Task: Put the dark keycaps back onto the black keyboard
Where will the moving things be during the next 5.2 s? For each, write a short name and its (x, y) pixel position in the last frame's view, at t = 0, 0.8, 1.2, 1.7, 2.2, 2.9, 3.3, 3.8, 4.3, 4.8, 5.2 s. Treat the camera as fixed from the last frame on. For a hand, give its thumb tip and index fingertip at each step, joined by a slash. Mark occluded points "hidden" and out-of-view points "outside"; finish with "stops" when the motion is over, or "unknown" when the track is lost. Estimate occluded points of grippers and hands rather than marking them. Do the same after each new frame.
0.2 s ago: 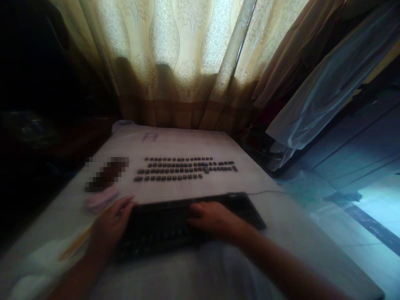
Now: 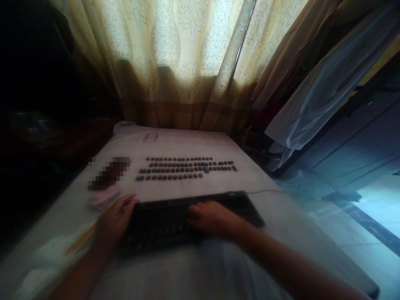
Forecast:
wire keycap puller: hidden (230, 191) (230, 193) (228, 202) (225, 209) (228, 201) (232, 224) (218, 240) (208, 241) (192, 235) (200, 235)
dark keycap: hidden hidden hidden hidden hidden hidden (210, 213) (203, 217) (196, 214) (187, 211) (191, 211)
left hand: (133, 203)/(134, 196) (132, 202)/(134, 197) (132, 203)/(132, 198) (134, 202)/(134, 198) (185, 252)/(190, 219) (193, 244)/(191, 211) (198, 235)/(199, 213) (196, 232)/(200, 222) (192, 223)/(194, 218) (185, 212)/(184, 211) (188, 219)/(186, 216)
right hand: (193, 222)/(195, 223) (220, 197)/(219, 197) (220, 202)/(223, 201) (219, 208)/(217, 207) (214, 213)/(212, 216) (222, 203)/(219, 208) (216, 219)/(212, 221) (204, 231)/(200, 233) (199, 235)/(192, 232) (199, 227)/(191, 227) (200, 223)/(193, 220)

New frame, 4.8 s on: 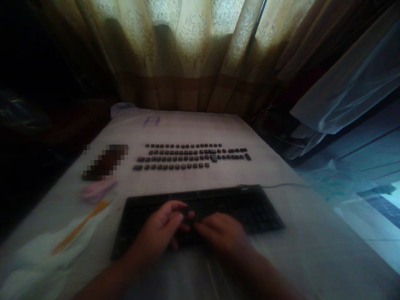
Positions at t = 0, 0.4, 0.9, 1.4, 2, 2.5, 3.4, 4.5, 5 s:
black keyboard: (198, 218) (198, 218) (198, 218) (198, 218) (198, 218) (198, 218) (198, 218) (198, 217) (183, 221)
wire keycap puller: (194, 236) (204, 238) (209, 243) (213, 248) (213, 248) (213, 248) (213, 248) hidden (261, 191)
dark keycap: (188, 215) (191, 216) (196, 219) (220, 180) (213, 164) stops
left hand: (185, 213)/(185, 208) (189, 221)/(188, 214) (196, 230)/(197, 227) (177, 217)/(182, 206) (172, 214)/(177, 204) (170, 213)/(177, 205) (206, 239)/(211, 237) (143, 201)/(143, 191) (133, 200)/(131, 191)
right hand: (202, 231)/(194, 229) (204, 226)/(196, 222) (201, 231)/(195, 223) (220, 185)/(215, 180) (214, 166)/(212, 163) (218, 166)/(214, 164) (225, 205)/(218, 206) unknown

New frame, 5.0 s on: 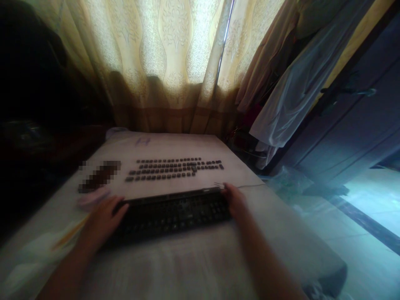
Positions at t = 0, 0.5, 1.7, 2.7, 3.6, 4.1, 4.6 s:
wire keycap puller: (227, 189) (229, 180) (217, 196) (216, 189) (201, 201) (203, 201) (187, 207)
dark keycap: hidden hidden hidden (201, 201) (185, 210) (185, 205) (181, 205)
left hand: (125, 204)/(123, 199) (167, 222)/(165, 198) (169, 241)/(175, 202) (173, 238)/(176, 202) (187, 215)/(188, 211) (182, 216)/(186, 203) (179, 209)/(181, 204)
right hand: (225, 183)/(224, 184) (218, 181)/(220, 184) (211, 200)/(209, 203) (209, 191)/(209, 193) (193, 204)/(191, 205) (195, 203)/(191, 200) (194, 207)/(187, 207)

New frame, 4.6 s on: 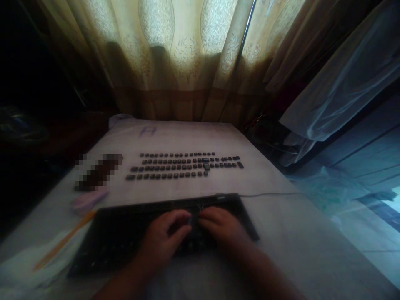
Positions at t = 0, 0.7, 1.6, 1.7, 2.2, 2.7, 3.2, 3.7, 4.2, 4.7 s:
wire keycap puller: (198, 223) (199, 223) (199, 223) (199, 223) (199, 221) (209, 218) (227, 208) (249, 199) (241, 206) (237, 204)
dark keycap: (189, 220) (214, 182) (211, 173) stops
left hand: (187, 227)/(189, 218) (182, 222)/(186, 208) (180, 225)/(189, 218) (180, 225)/(189, 218) (181, 234)/(192, 231) (184, 253)/(192, 234) (181, 249)/(191, 233) (184, 250)/(192, 233) stops
right hand: (206, 223)/(197, 221) (216, 187)/(212, 183) (213, 175)/(211, 171) (215, 174)/(213, 170) (203, 223)/(194, 221) (207, 219)/(209, 224) (222, 203)/(217, 204) (239, 206)/(238, 201) (235, 212)/(233, 213) (234, 212)/(230, 211)

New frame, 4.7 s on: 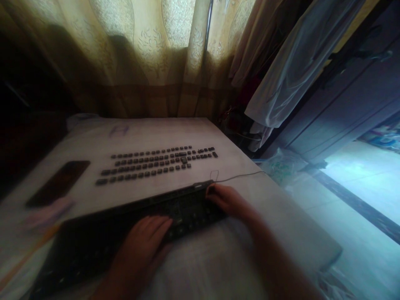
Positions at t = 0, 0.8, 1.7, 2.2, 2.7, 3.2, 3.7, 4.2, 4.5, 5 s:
wire keycap puller: (211, 190) (198, 198) (190, 218) (196, 221) (180, 217) (178, 215) stops
dark keycap: hidden (184, 221) (170, 225) (167, 223) (165, 225) (186, 192) (195, 165) stops
left hand: (166, 241)/(172, 222) (173, 241)/(172, 219) (165, 235)/(169, 222) (162, 231)/(166, 221) (162, 231)/(168, 220) (163, 233)/(163, 213) (162, 234)/(165, 219) (161, 235)/(167, 221) (160, 235)/(166, 225) (160, 236)/(169, 231)
right hand: (210, 197)/(206, 197) (190, 208)/(190, 208) (177, 220)/(173, 221) (186, 213)/(177, 214) (169, 231)/(166, 220) (188, 195)/(184, 193) (197, 167)/(195, 165) (197, 167)/(195, 165) (199, 168)/(194, 166) (184, 213)/(182, 212)

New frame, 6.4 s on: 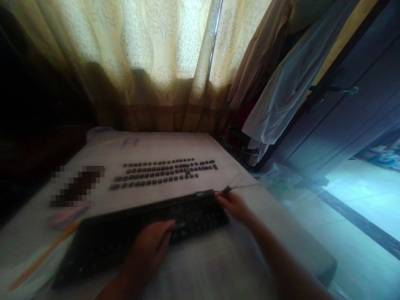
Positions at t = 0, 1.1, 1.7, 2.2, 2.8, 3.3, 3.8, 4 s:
wire keycap puller: (225, 192) (222, 199) (212, 201) (185, 212) (188, 212) (185, 216) hidden hidden
dark keycap: hidden hidden (197, 216) (171, 227) (170, 231) (166, 221) stops
left hand: (168, 235)/(174, 225) (175, 242)/(181, 226) (178, 242)/(178, 222) (169, 232)/(172, 225) (169, 233)/(168, 231) (160, 229)/(164, 219) (164, 236)/(168, 214) (163, 236)/(170, 217)
right hand: (217, 198)/(214, 197) (217, 204)/(215, 206) (203, 208)/(201, 211) (176, 221)/(172, 226) (179, 220)/(176, 223) (186, 218)/(179, 218) (169, 234)/(162, 233) (171, 234)/(163, 234)

